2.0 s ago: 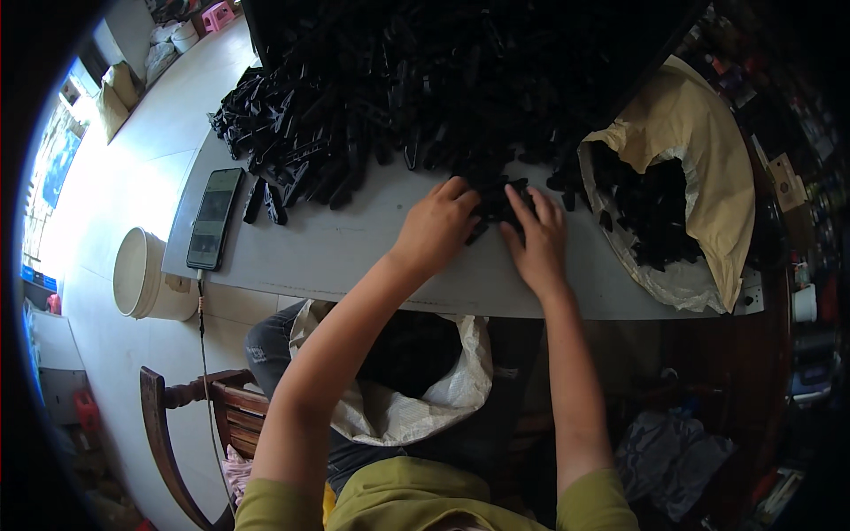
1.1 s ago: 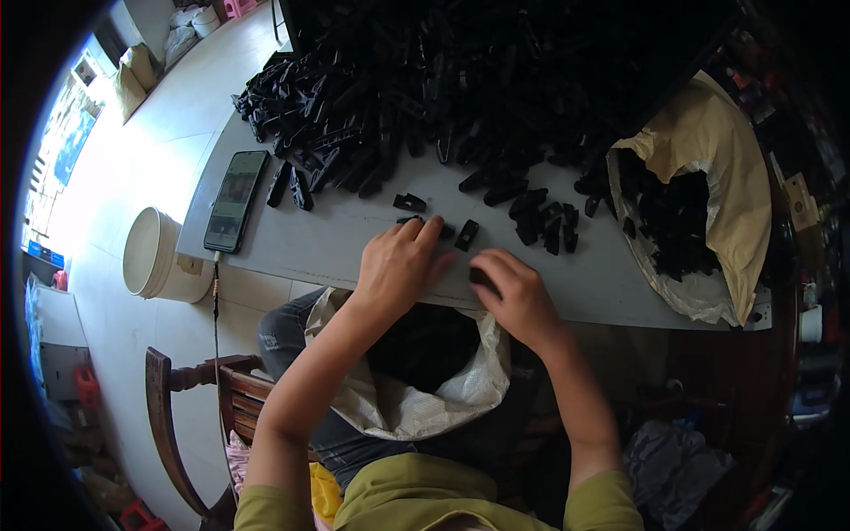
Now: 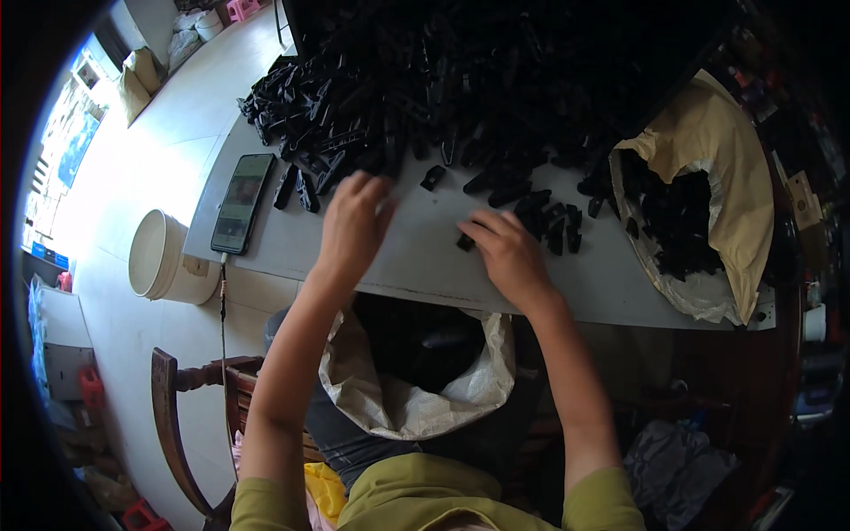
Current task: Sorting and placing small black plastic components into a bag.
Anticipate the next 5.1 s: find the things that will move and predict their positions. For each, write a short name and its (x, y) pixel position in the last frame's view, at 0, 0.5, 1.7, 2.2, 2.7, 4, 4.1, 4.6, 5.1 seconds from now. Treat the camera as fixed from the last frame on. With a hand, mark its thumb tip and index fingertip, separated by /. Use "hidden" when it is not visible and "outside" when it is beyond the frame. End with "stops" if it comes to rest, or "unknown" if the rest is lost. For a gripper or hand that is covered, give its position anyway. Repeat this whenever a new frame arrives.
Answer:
small black plastic piece: (466, 240) (509, 237) hidden hidden hidden hidden hidden hidden hidden
long black plastic clip: hidden hidden hidden (402, 213) (402, 209) (437, 268) (435, 269) (435, 273) (447, 294)
long black plastic clip: hidden hidden hidden (413, 179) (413, 179) (413, 179) (413, 179) (413, 179) (429, 193)
left hand: (398, 216)/(396, 201) (400, 208)/(399, 194) (365, 189)/(361, 158) (399, 239)/(391, 209) (441, 294)/(443, 267) (428, 281)/(434, 254) (425, 283)/(428, 260) (429, 284)/(434, 265) (428, 204)/(433, 181)
right hand: (476, 242)/(462, 221) (502, 244)/(498, 215) (436, 199)/(427, 182) (494, 247)/(494, 218) (482, 267)/(486, 248) (461, 281)/(464, 254) (464, 283)/(465, 258) (452, 289)/(452, 263) (536, 236)/(533, 217)

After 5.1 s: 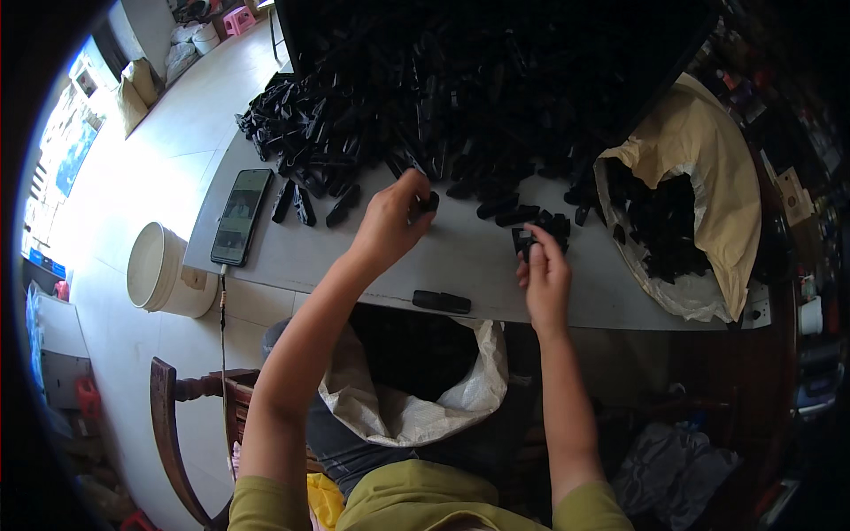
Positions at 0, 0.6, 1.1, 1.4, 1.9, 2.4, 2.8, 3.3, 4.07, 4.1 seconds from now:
long black plastic clip: (422, 204) (442, 269) hidden hidden hidden hidden hidden hidden hidden hidden
long black plastic clip: (343, 204) (343, 204) (345, 208) (445, 253) (459, 263) (460, 298) hidden hidden hidden hidden
long black plastic clip: (304, 206) (304, 206) (376, 221) (420, 231) (460, 226) (460, 226) (449, 233) (450, 270) hidden hidden
small black plastic piece: (523, 242) (489, 280) hidden hidden hidden hidden hidden hidden hidden hidden
small black plastic piece: hidden (519, 241) (515, 240) (503, 243) (503, 267) hidden hidden hidden hidden hidden
small black plastic piece: hidden hidden hidden (558, 249) (558, 249) (558, 249) (575, 249) (494, 276) hidden hidden
long black plastic clip: hidden hidden hidden hidden (516, 214) (516, 214) (516, 214) (516, 214) (504, 222) (500, 227)
left hand: (422, 216)/(427, 193) (431, 275)/(438, 259) (344, 230)/(339, 207) (429, 269)/(436, 244) (439, 271)/(446, 253) (439, 291)/(445, 274) (454, 250)/(453, 224) (442, 280)/(449, 261) (489, 230)/(504, 205) (482, 234)/(498, 209)
right hand: (527, 244)/(525, 226) (467, 287)/(469, 265) (510, 249)/(521, 229) (503, 250)/(496, 226) (488, 276)/(487, 255) (482, 279)/(490, 257) (561, 253)/(569, 239) (482, 280)/(484, 256) (534, 253)/(537, 232) (531, 255)/(535, 234)

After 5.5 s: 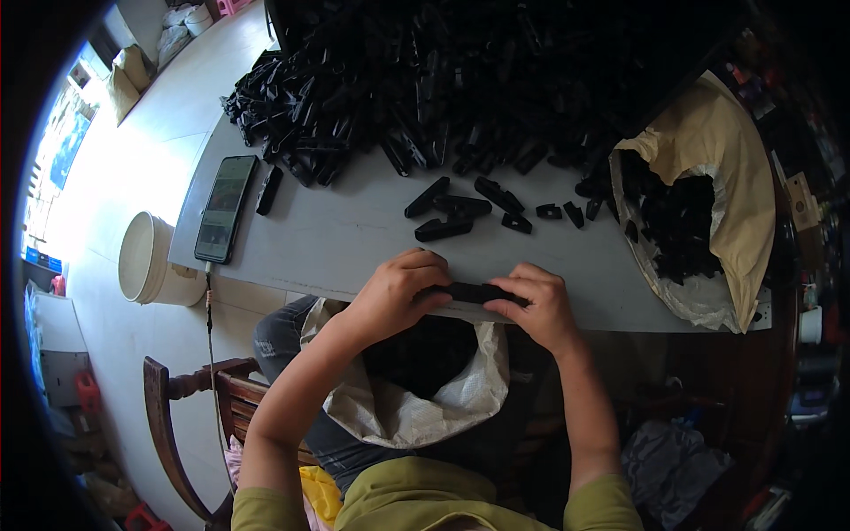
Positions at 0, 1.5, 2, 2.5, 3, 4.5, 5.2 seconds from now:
long black plastic clip: (442, 228) (442, 228) (442, 228) (452, 229) (452, 277) hidden hidden
long black plastic clip: (462, 206) (462, 206) (462, 206) (462, 206) (462, 206) (455, 260) (472, 276)
long black plastic clip: (498, 194) (498, 194) (498, 194) (498, 194) (498, 194) (498, 194) (483, 225)
small black plastic piece: (517, 222) (517, 222) (517, 222) (515, 228) (500, 282) hidden hidden
small black plastic piece: (549, 211) (549, 211) (549, 211) (549, 211) (549, 211) (502, 269) hidden
small black plastic piece: (574, 214) (574, 214) (574, 214) (574, 214) (574, 214) (574, 214) (557, 222)
right hand: (487, 307)/(491, 280) (469, 311)/(472, 283) (471, 311)/(477, 284) (512, 234)/(513, 214) (485, 289)/(485, 263) (477, 277)/(484, 261) (552, 225)/(546, 205)

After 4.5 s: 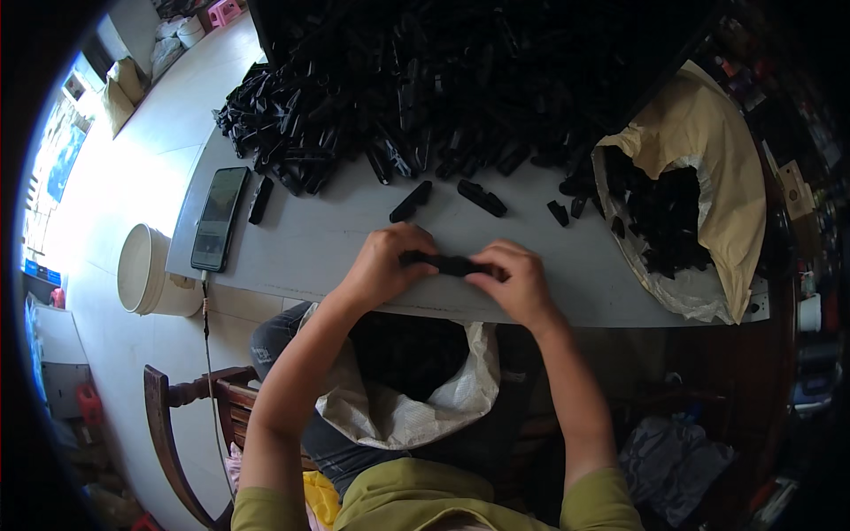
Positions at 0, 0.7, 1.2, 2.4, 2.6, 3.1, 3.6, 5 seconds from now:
long black plastic clip: (440, 263) (457, 278) (457, 278) hidden hidden hidden hidden hidden
long black plastic clip: (481, 198) (467, 228) (460, 243) hidden hidden hidden hidden hidden
long black plastic clip: (410, 202) (410, 202) (410, 202) (442, 247) (447, 253) (428, 317) hidden hidden
small black plastic piece: (558, 212) (540, 222) (502, 252) hidden hidden hidden hidden hidden
small black plastic piece: (578, 206) (578, 206) (578, 206) (484, 253) (495, 261) hidden hidden hidden
left hand: (430, 272)/(434, 252) (459, 243)/(461, 215) (452, 251)/(461, 231) (438, 256)/(446, 235) (438, 259)/(446, 240) (416, 315)/(420, 295) (519, 177)/(519, 139) (431, 275)/(436, 253)
right hand: (464, 279)/(470, 263) (536, 225)/(529, 206) (488, 263)/(488, 234) (473, 259)/(476, 236) (478, 268)/(483, 247) (528, 259)/(535, 233) (607, 208)/(641, 187) (551, 208)/(559, 189)

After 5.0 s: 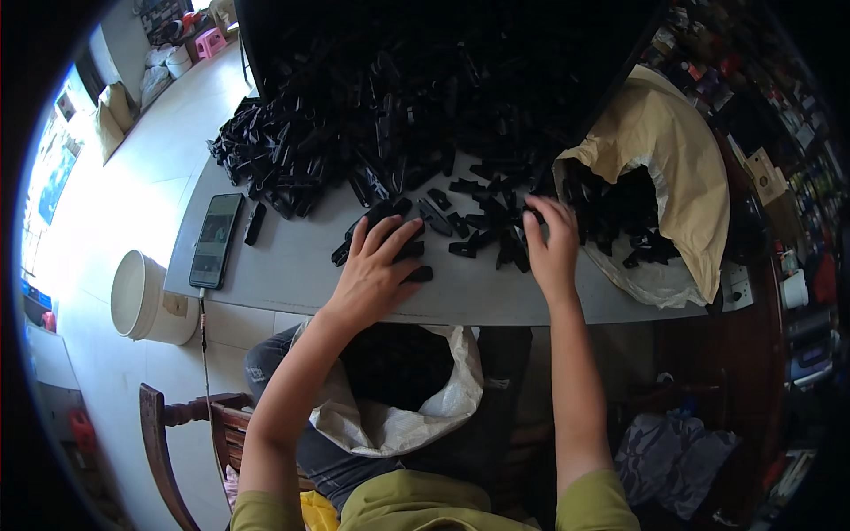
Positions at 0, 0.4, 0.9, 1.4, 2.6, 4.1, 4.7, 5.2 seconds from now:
long black plastic clip: (413, 273) (415, 288) (416, 305) (411, 307) hidden hidden hidden hidden
long black plastic clip: (405, 250) (400, 253) (400, 253) (400, 253) (400, 253) (402, 237) (421, 296) hidden
left hand: (414, 288)/(418, 267) (405, 305)/(402, 279) (411, 317)/(411, 295) (410, 317)/(412, 297) (413, 289)/(417, 274) (405, 269)/(403, 252) (422, 316)/(423, 297) (424, 284)/(434, 266)
right hand: (522, 218)/(528, 201) (498, 265)/(498, 244) (438, 311)/(442, 283) (431, 319)/(428, 297) (472, 277)/(475, 260) (471, 278)/(469, 252) (456, 304)/(457, 281) (453, 259)/(454, 237)

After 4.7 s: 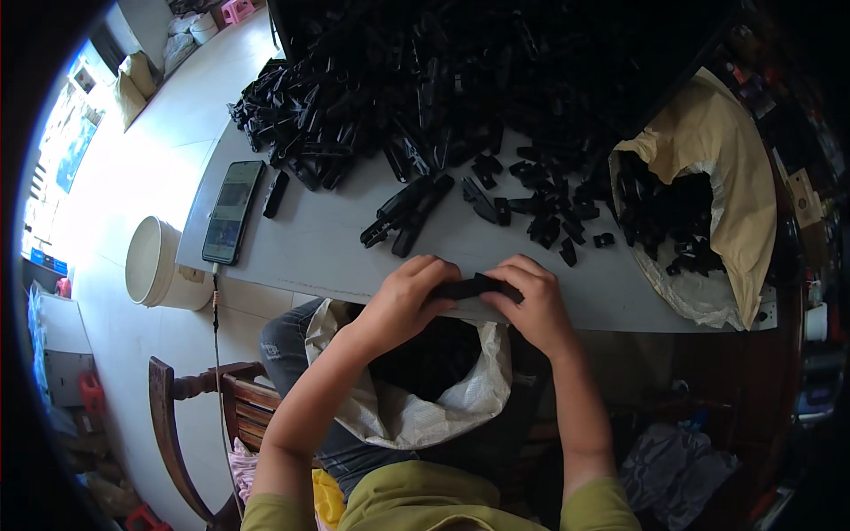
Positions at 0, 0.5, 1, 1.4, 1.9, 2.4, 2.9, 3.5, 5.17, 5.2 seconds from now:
long black plastic clip: (479, 200) (479, 200) (456, 258) (457, 283) hidden hidden hidden hidden hidden hidden
long black plastic clip: hidden hidden hidden (384, 234) (375, 217) (439, 280) (425, 290) hidden hidden hidden
long black plastic clip: hidden hidden hidden hidden hidden (376, 217) (376, 217) (389, 229) hidden hidden
left hand: (451, 308)/(453, 288) (456, 273)/(468, 254) (456, 263)/(456, 238) (442, 290)/(449, 269) (407, 245)/(404, 222) (428, 294)/(436, 268) (422, 307)/(426, 288) (385, 245)/(386, 212) (434, 298)/(437, 276) (434, 297)/(436, 275)
right hand: (488, 297)/(491, 272) (488, 246)/(492, 222) (519, 251)/(518, 223) (484, 293)/(482, 270) (558, 255)/(567, 239) (469, 287)/(471, 262) (448, 310)/(444, 285) (557, 246)/(566, 228) (465, 301)/(470, 277) (462, 299)/(469, 276)

